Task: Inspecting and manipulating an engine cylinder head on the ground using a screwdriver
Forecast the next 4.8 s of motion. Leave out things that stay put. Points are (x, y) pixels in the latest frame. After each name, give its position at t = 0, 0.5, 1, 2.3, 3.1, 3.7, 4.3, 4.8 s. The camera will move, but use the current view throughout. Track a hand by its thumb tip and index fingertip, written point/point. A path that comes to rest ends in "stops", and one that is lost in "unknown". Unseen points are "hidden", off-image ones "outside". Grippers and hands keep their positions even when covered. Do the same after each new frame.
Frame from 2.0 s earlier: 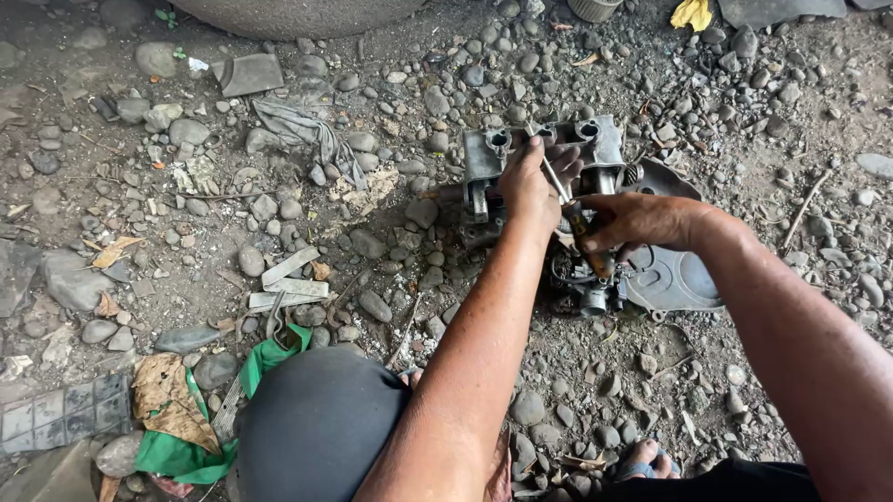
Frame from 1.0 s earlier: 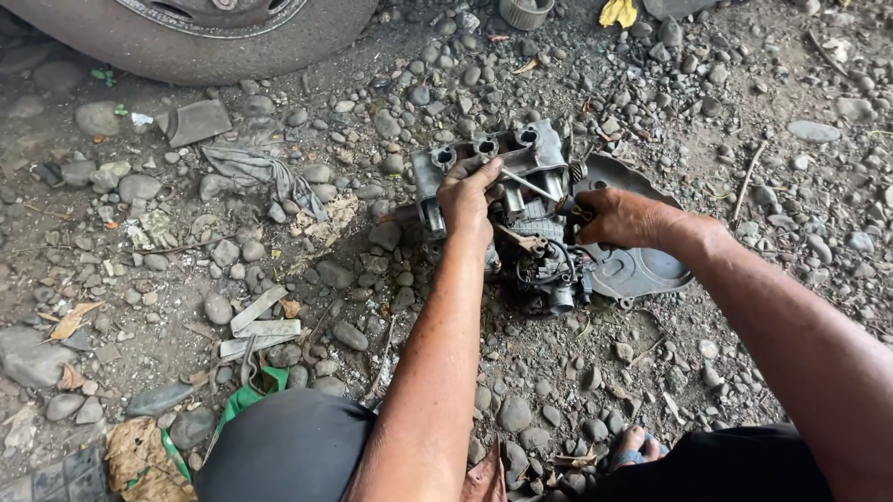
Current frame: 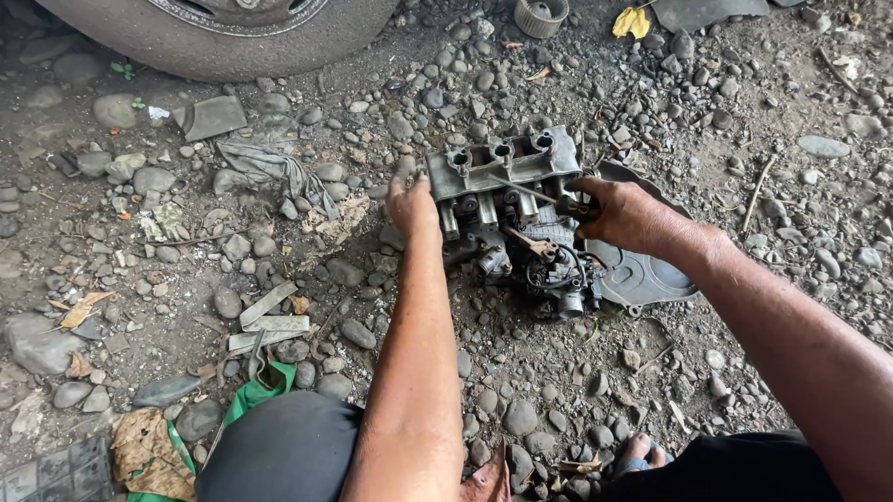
screwdriver with orange and black handle: (558, 204) (539, 202) (521, 201) (592, 192) (557, 207) (538, 200) (552, 182) (551, 181)
left hand: (428, 174)/(410, 169) (445, 194)/(427, 187) (444, 193)/(426, 187) (549, 120)/(540, 129) (544, 150)/(529, 166) (510, 163)/(506, 180) (510, 163)/(509, 188) (501, 157)/(497, 182)
right hand: (573, 237)/(565, 196) (563, 221)/(567, 221) (523, 221)/(527, 212) (635, 213)/(602, 206) (602, 210)/(576, 241) (583, 235)/(562, 188) (600, 209)/(598, 156) (637, 181)/(606, 155)

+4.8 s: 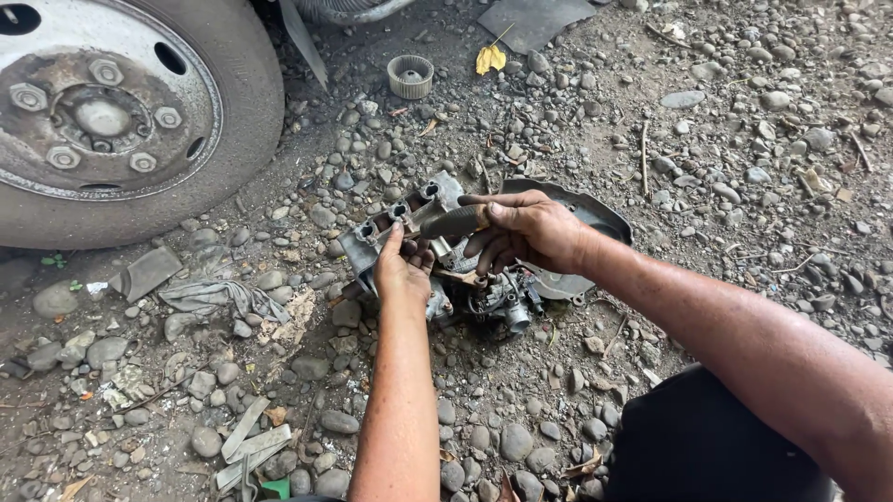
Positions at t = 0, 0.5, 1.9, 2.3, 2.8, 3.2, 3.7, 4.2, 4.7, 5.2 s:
screwdriver with orange and black handle: (437, 229) (426, 223) (442, 214) (444, 217) (449, 237) (460, 246) (442, 247) (421, 254) (429, 252) (420, 264)
left hand: (398, 220)/(403, 242) (370, 217)/(378, 234) (412, 205)/(406, 219) (417, 207)/(413, 219) (428, 216)/(426, 228) (407, 236)/(425, 248) (340, 233)/(327, 238) (371, 249)/(352, 249) (373, 265)/(350, 262) (380, 294)/(351, 262)
right hand: (487, 210)/(460, 197) (486, 205)/(475, 202) (511, 196)/(498, 199) (514, 196)/(510, 214) (495, 260)/(505, 257) (484, 271)/(464, 236) (454, 278)/(440, 248) (436, 277)/(438, 264) (434, 274)/(429, 268) (444, 290)/(427, 271)

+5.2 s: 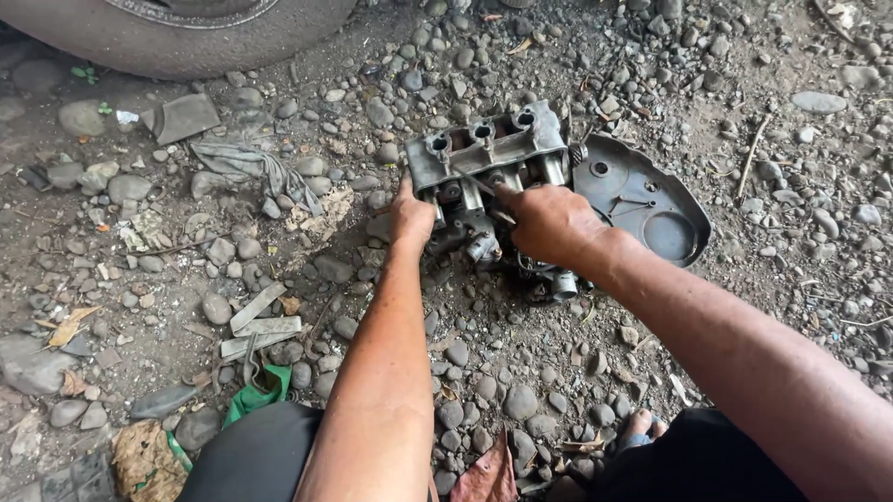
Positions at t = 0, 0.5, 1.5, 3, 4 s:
screwdriver with orange and black handle: (497, 197) (509, 199) (476, 194) (507, 181) hidden
right hand: (515, 233)/(500, 206) (531, 238)/(511, 205) (473, 215)/(472, 193) (534, 225)/(516, 196) (512, 215)/(509, 206)

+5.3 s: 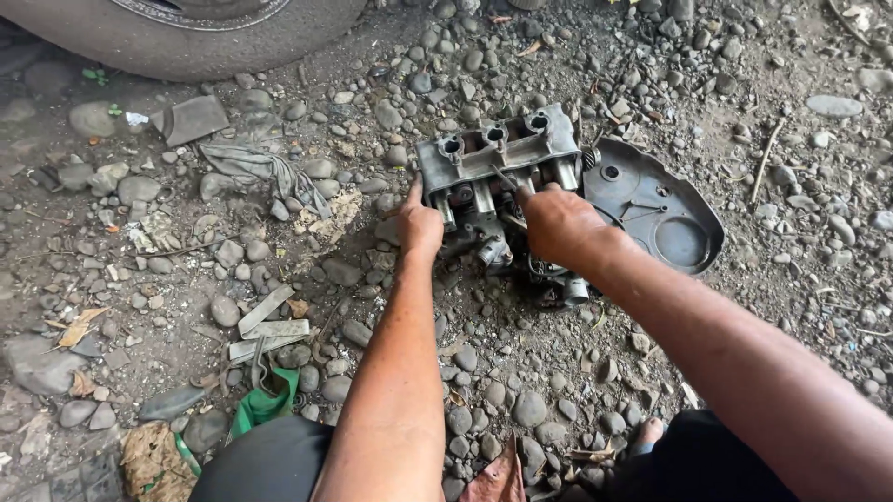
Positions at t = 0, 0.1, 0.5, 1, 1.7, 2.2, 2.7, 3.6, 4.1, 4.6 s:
screwdriver with orange and black handle: (519, 192) (509, 185) (502, 186) (527, 172) (520, 170) (550, 164) (542, 168) (565, 167) (562, 183) (560, 196)
right hand: (531, 229)/(521, 200) (530, 223)/(520, 201) (528, 206)/(530, 217) (555, 202)/(527, 200) (549, 194)/(549, 199) (567, 183)/(546, 185) (566, 190)/(539, 193) (581, 198)/(537, 177) (538, 216)/(536, 211) (555, 216)/(550, 210)

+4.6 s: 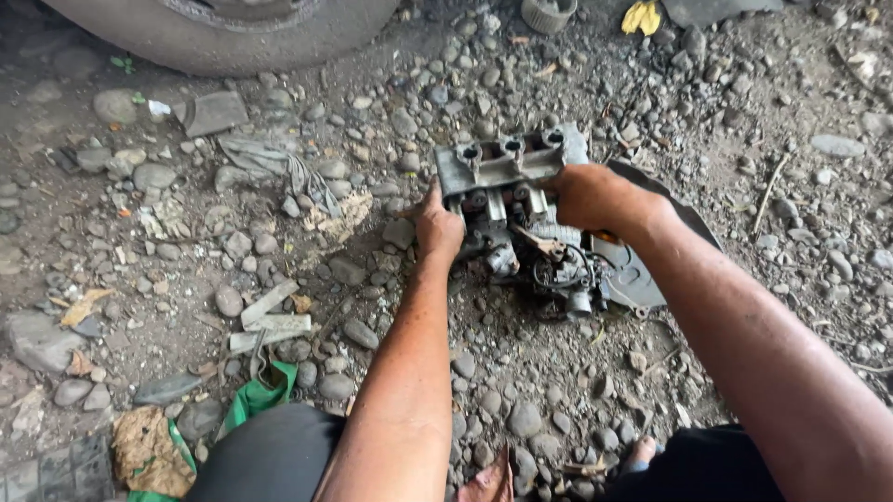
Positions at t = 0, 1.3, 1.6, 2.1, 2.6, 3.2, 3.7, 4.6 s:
screwdriver with orange and black handle: (569, 209) (563, 185) (562, 181) (600, 211) (615, 202) (654, 193) (616, 170) (573, 188)
right hand: (564, 227)/(559, 222) (579, 217)/(552, 207) (582, 218)/(564, 209) (586, 238)/(567, 224) (614, 219)/(595, 190) (637, 216)/(618, 181) (616, 198)/(610, 187) (550, 195)/(540, 180)

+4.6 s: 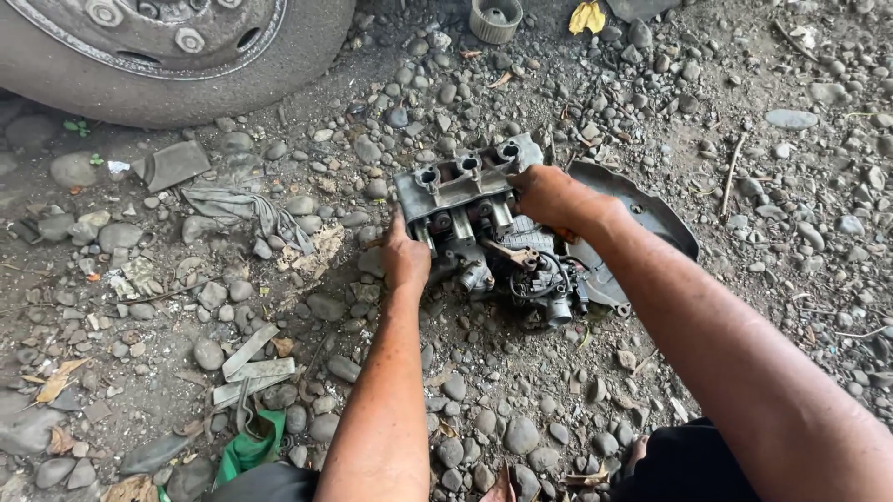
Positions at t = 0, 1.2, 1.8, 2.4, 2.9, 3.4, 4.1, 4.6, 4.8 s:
screwdriver with orange and black handle: (533, 204) (505, 131) (507, 117) (570, 159) (558, 169) stops
left hand: (417, 249)/(399, 204) (398, 198)/(397, 179) (405, 195)/(407, 176) (473, 156)/(486, 138) (485, 149)/(487, 153) (476, 148)/(492, 152) (498, 133)/(499, 143) (447, 135)/(447, 140) (459, 131)/(463, 139)
right hand: (511, 213)/(499, 199) (500, 152)/(500, 143) (504, 133)/(498, 123) (553, 177)/(550, 160) (533, 188)/(539, 174) (530, 191)/(534, 173) (534, 190)/(536, 167) stops

